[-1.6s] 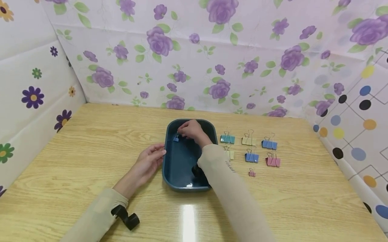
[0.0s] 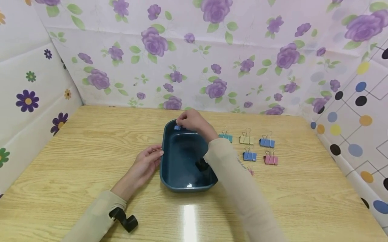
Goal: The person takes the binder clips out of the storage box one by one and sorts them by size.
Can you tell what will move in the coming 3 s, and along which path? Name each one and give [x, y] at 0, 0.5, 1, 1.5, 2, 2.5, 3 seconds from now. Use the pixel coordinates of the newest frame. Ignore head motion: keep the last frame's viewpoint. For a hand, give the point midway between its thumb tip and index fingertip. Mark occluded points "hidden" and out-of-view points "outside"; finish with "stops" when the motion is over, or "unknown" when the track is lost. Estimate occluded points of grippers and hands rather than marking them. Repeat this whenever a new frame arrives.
small blue binder clip: [178, 127] [190, 128] [205, 133] [231, 143] [253, 156] [272, 172] [275, 174]
right hand: [176, 123] [186, 122] [201, 128] [227, 138] [249, 152] [267, 165] [269, 168]

